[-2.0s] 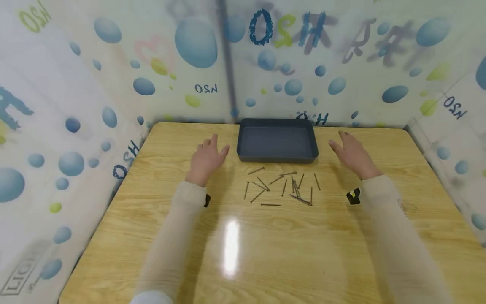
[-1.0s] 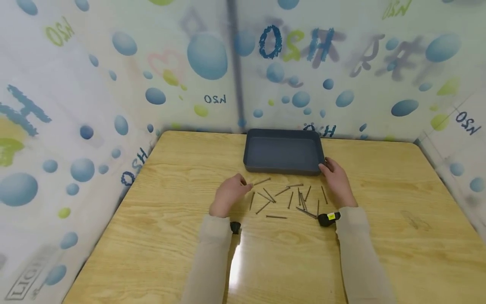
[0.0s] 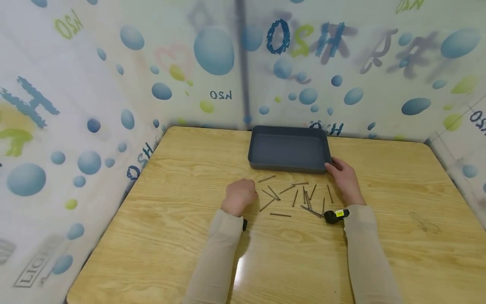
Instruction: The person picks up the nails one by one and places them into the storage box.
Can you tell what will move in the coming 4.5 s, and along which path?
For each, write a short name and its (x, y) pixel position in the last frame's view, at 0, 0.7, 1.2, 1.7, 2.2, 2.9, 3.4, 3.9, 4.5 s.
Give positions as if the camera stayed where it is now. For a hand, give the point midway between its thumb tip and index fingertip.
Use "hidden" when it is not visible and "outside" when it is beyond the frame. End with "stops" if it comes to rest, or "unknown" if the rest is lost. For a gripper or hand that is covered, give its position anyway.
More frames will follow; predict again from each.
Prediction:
left hand: (248, 197) (260, 183) (282, 155) (297, 154) (302, 160) (303, 157) (283, 151) (274, 173) (265, 185)

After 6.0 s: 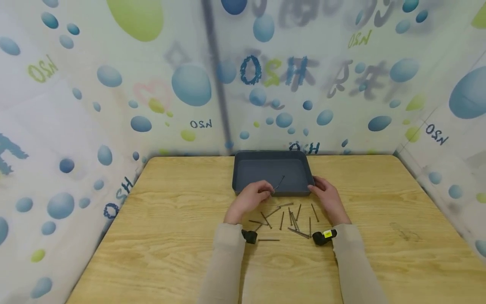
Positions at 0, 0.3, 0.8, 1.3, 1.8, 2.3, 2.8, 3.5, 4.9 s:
metal nail: (270, 190) (269, 181) (269, 175) stops
left hand: (268, 193) (269, 181) (268, 174) (269, 175) (267, 180) (268, 181) (264, 173) (278, 193) (274, 214)

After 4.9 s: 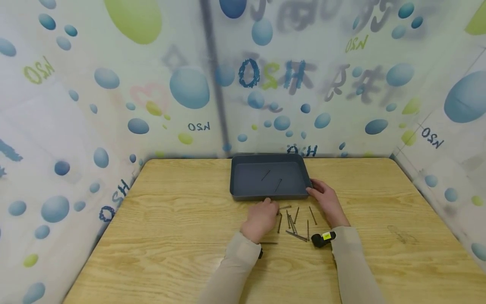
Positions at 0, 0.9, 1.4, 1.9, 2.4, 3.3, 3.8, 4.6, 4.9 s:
metal nail: (285, 207) hidden hidden (277, 200) (264, 181) hidden hidden hidden hidden
left hand: (272, 217) (273, 216) (272, 218) (271, 202) (263, 182) (258, 180) (258, 184) (261, 185) (261, 186)

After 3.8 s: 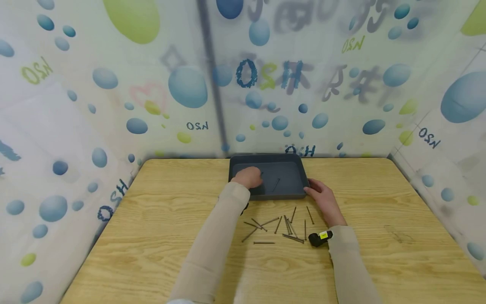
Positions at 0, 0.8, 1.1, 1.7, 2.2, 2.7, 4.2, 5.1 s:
left hand: (256, 183) (259, 185) (259, 186) (266, 187) (269, 198) (270, 208) (275, 228) (272, 221)

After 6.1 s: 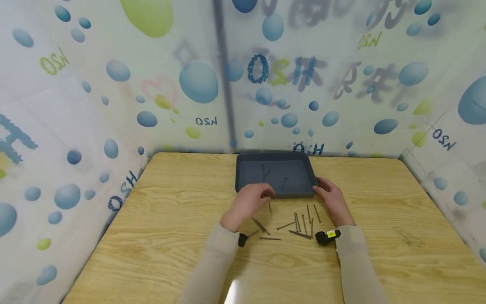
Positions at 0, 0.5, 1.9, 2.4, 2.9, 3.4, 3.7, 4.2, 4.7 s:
metal nail: (270, 206) (262, 188) (275, 177) hidden hidden hidden hidden (268, 175) (268, 175)
left hand: (268, 198) (264, 191) (270, 180) (271, 184) (270, 190) (267, 188) (275, 189) (276, 203) (270, 217)

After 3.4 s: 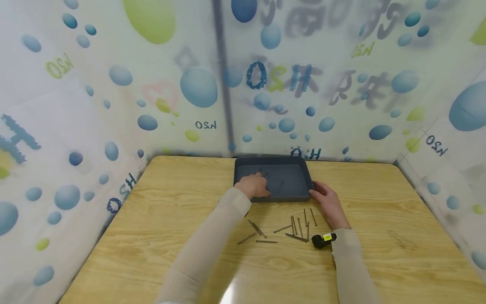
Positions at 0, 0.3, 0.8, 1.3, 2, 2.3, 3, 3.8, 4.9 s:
metal nail: (258, 229) (258, 229) (258, 229) (258, 229) (258, 229) (258, 229) (266, 230) (271, 221) (276, 228)
left hand: (264, 191) (272, 192) (273, 205) (267, 218) (259, 228) (256, 230) (259, 233) (266, 224) (276, 219)

